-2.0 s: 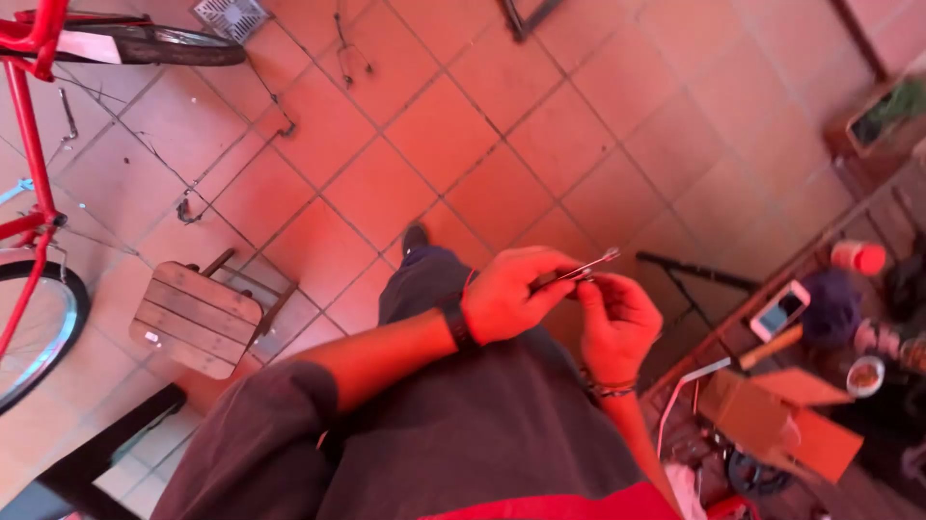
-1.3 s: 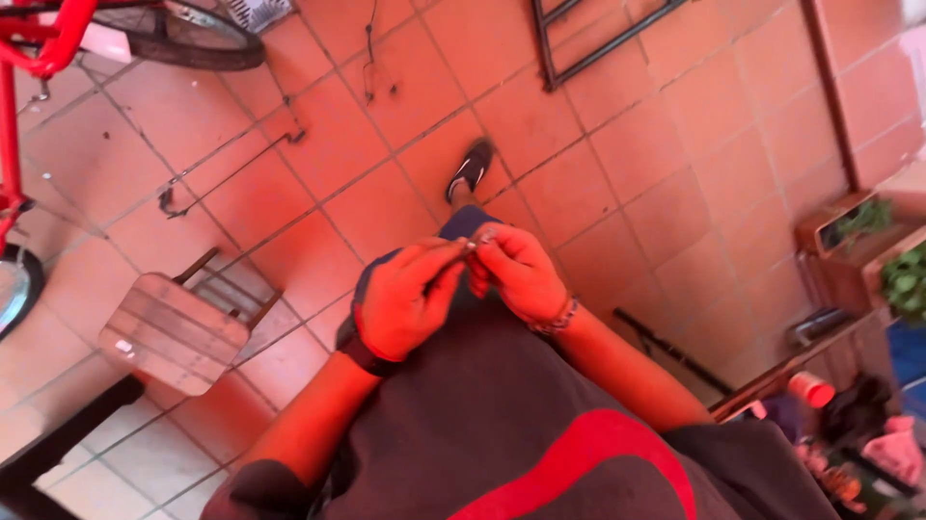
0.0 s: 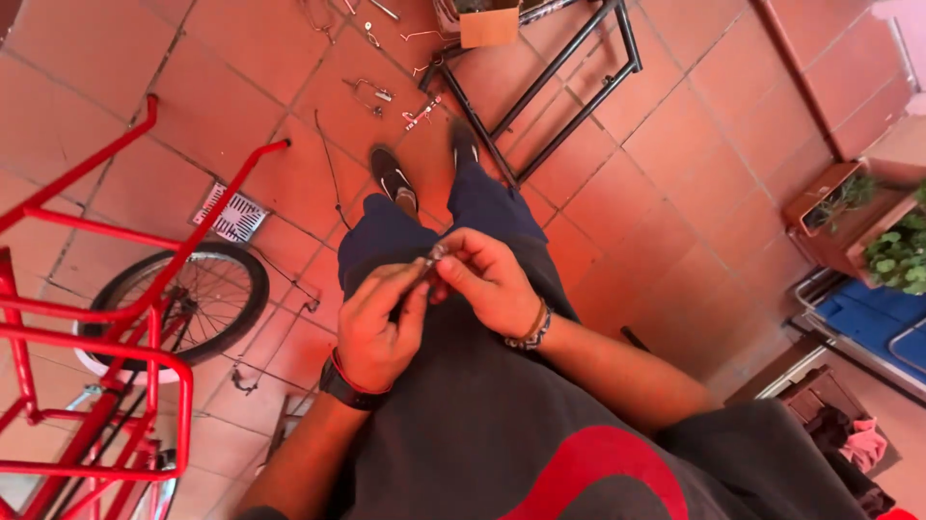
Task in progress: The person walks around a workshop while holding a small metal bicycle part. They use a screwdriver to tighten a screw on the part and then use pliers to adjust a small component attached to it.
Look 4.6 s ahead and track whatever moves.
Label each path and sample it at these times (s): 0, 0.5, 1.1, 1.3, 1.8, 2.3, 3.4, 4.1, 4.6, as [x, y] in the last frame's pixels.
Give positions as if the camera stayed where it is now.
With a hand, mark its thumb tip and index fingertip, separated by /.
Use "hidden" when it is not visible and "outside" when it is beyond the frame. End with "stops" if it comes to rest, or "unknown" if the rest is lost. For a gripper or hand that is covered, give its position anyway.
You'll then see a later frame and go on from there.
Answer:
long thin metal brake rod with eyelet end: [421, 266] [470, 170] [521, 143] [520, 156] [495, 214] [466, 332] [465, 410] [460, 406] [452, 421]
left hand: [425, 282]/[425, 264] [474, 182]/[469, 163] [522, 162]/[516, 146] [521, 167]/[515, 151] [504, 226]/[493, 212] [471, 347]/[463, 328] [476, 451]/[460, 442] [476, 444]/[462, 439] [472, 458]/[458, 453]
right hand: [439, 261]/[431, 256] [483, 153]/[487, 185] [533, 129]/[545, 156] [525, 147]/[535, 173] [503, 204]/[515, 216] [480, 330]/[470, 325] [471, 382]/[474, 378] [466, 379]/[460, 373] [454, 391]/[455, 385]

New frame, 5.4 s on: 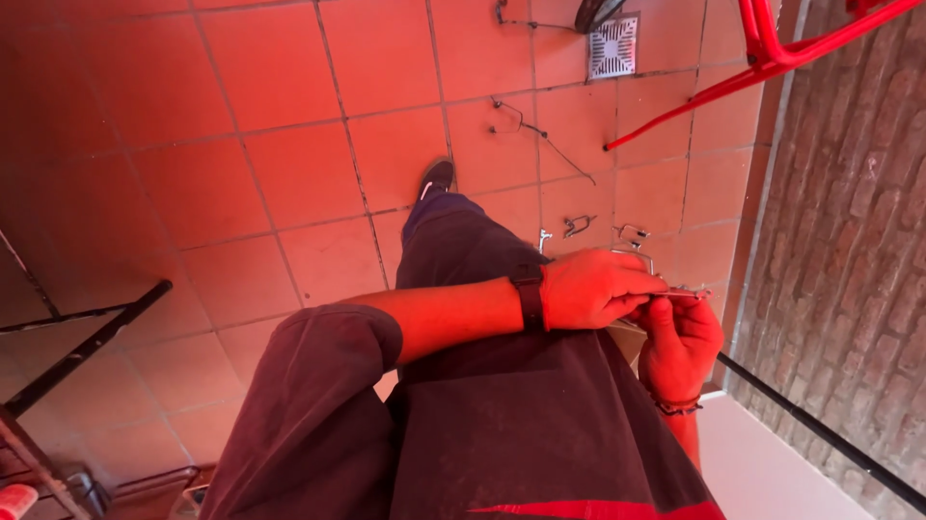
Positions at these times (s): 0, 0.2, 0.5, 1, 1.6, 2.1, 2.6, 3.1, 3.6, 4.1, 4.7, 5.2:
long thin metal brake rod with eyelet end: [668, 293] [669, 291] [671, 295] [673, 292] [669, 292] [670, 303] [668, 308] [668, 316] [669, 306] [705, 297] [733, 254] [506, 288]
short metal connector tube with clamp bolt: hidden hidden hidden hidden hidden hidden hidden [652, 319] [653, 310] [687, 289] [732, 261] [518, 285]
left hand: [645, 302]/[664, 293] [647, 300]/[667, 291] [652, 302]/[671, 295] [647, 300]/[658, 298] [643, 303]/[641, 299] [642, 308]/[649, 302] [646, 311]/[662, 304] [642, 317]/[649, 316] [643, 309]/[653, 302] [696, 308]/[690, 307] [738, 271]/[743, 255] [527, 302]/[510, 281]
right hand: [665, 300]/[665, 295] [673, 296]/[651, 294] [678, 300]/[663, 296] [660, 297]/[661, 296] [648, 297]/[650, 294] [658, 307]/[656, 299] [659, 312]/[655, 300] [650, 318]/[659, 311] [663, 310]/[659, 299] [683, 304]/[681, 293] [742, 250]/[715, 256] [530, 279]/[524, 262]

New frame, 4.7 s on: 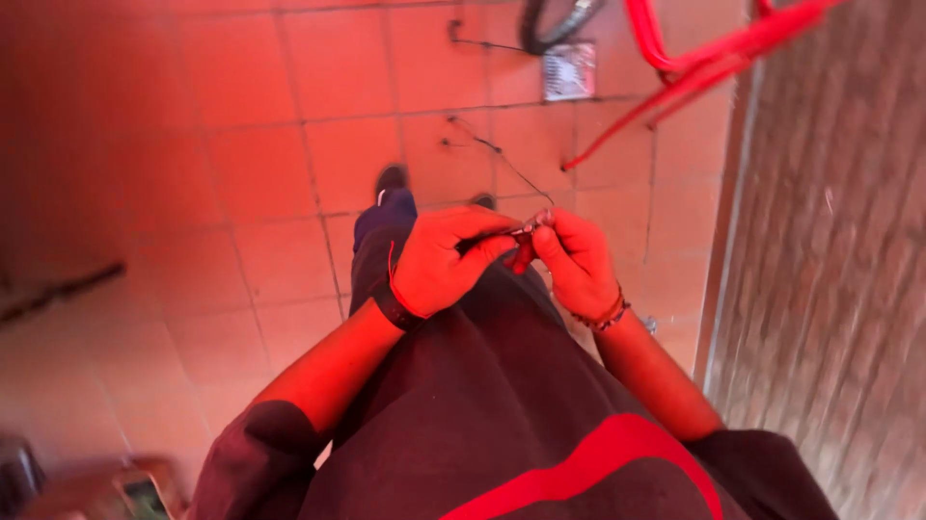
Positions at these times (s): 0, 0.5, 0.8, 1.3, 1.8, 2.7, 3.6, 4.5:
long thin metal brake rod with eyelet end: [524, 228] [276, 240] [106, 282] outside outside outside outside outside
short metal connector tube with clamp bolt: [524, 235] [295, 240] [125, 280] outside outside outside outside outside
left hand: [516, 242]/[521, 225] [292, 255]/[285, 235] [117, 293]/[116, 277] outside outside outside outside outside
right hand: [541, 227]/[523, 235] [309, 236]/[308, 219] [137, 278]/[135, 257] outside outside outside outside outside

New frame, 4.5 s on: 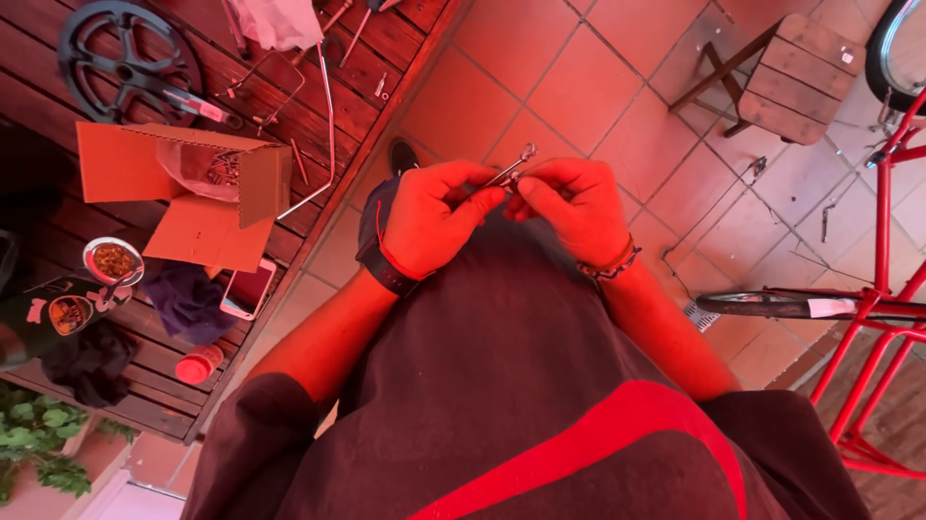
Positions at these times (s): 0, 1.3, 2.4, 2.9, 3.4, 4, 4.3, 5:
long thin metal brake rod with eyelet end: [501, 175] [512, 200] [512, 156] [513, 180] [502, 162] [509, 159] [507, 161] [516, 173]
short metal connector tube with clamp bolt: [506, 182] [529, 200] [529, 166] [527, 178] [516, 170] [521, 167] [518, 170] [530, 186]
left hand: [502, 188]/[503, 177] [522, 212]/[523, 196] [517, 185]/[526, 170] [520, 196]/[525, 176] [512, 186]/[513, 167] [516, 180]/[519, 164] [512, 182]/[517, 170] [512, 196]/[527, 189]
right hand: [516, 178]/[511, 182] [534, 202]/[540, 190] [555, 174]/[539, 172] [539, 186]/[527, 188] [529, 167]/[532, 171] [539, 168]/[529, 166] [533, 173]/[530, 168] [555, 169]/[566, 162]

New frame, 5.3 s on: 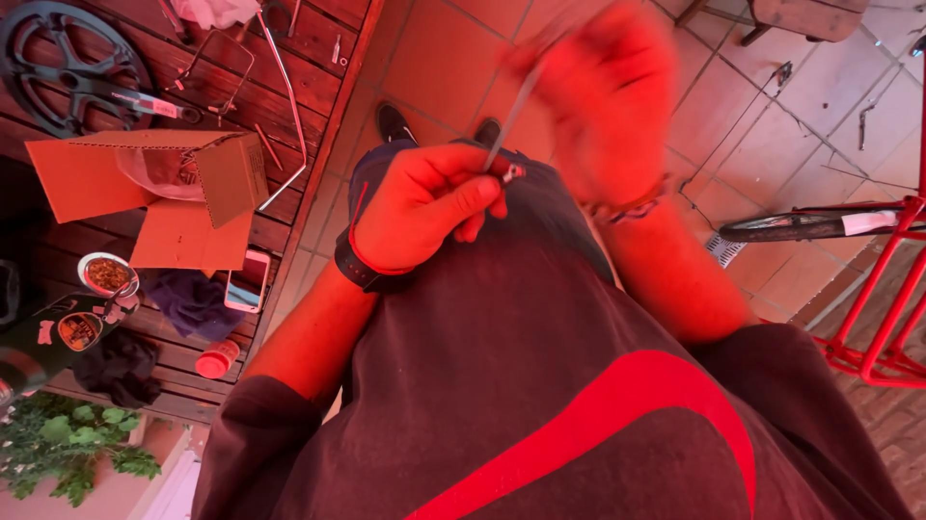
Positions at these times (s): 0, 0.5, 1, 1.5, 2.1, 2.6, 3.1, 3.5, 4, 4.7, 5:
long thin metal brake rod with eyelet end: [512, 116] [639, 119] [640, 120] [667, 108] [502, 57] [539, 66] [580, 83] [624, 106] [652, 124] [617, 102] [640, 97]
short metal connector tube with clamp bolt: [508, 176] [483, 174] [487, 179] [494, 175] [469, 130] [482, 149] [496, 179] [489, 198] [492, 213] [487, 229] [497, 225]
left hand: [492, 185]/[511, 175] [480, 189]/[487, 160] [482, 196]/[488, 170] [488, 192]/[511, 166] [459, 135]/[497, 137] [478, 159]/[493, 163] [494, 192]/[515, 172] [485, 213]/[501, 202] [490, 231]/[512, 199] [475, 249]/[505, 255] [507, 257]/[522, 188]
right hand: [538, 60]/[580, 48] [550, 164]/[565, 173] [536, 178]/[549, 189] [531, 177]/[550, 193] [531, 157]/[538, 157] [497, 180]/[513, 166] [520, 140]/[551, 167] [517, 221]/[519, 208] [500, 217]/[512, 197] [532, 236]/[512, 205] [532, 196]/[528, 200]

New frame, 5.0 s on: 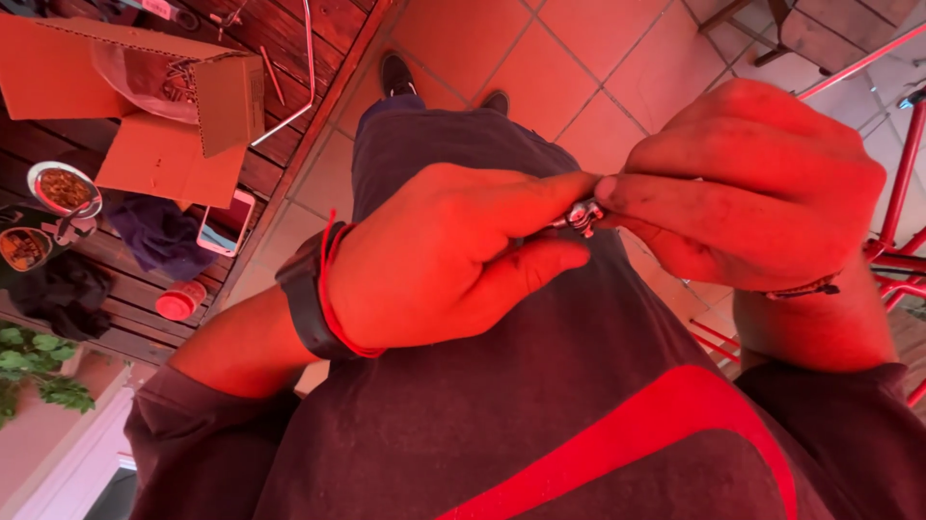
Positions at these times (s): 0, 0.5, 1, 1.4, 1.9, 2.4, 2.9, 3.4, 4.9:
long thin metal brake rod with eyelet end: [781, 107] [772, 102] [773, 123] [761, 79] [694, 101] [717, 113] [605, 115] [546, 111] [472, 83]
short metal connector tube with clamp bolt: [570, 218] [565, 229] [563, 230] [556, 233] [585, 228] [574, 245] [573, 257] [549, 235] [475, 210]
left hand: [576, 256]/[607, 183] [555, 248]/[572, 220] [556, 252]/[547, 245] [576, 254]/[570, 221] [570, 221]/[581, 212] [583, 263]/[565, 221] [589, 289]/[573, 228] [560, 271]/[588, 134] [475, 121]/[493, 102]
right hand: [624, 194]/[607, 197] [613, 207]/[597, 206] [603, 217]/[601, 219] [613, 214]/[598, 215] [595, 261]/[642, 255] [585, 255]/[604, 235] [610, 269]/[609, 233] [574, 236]/[563, 221] [494, 163]/[492, 159]

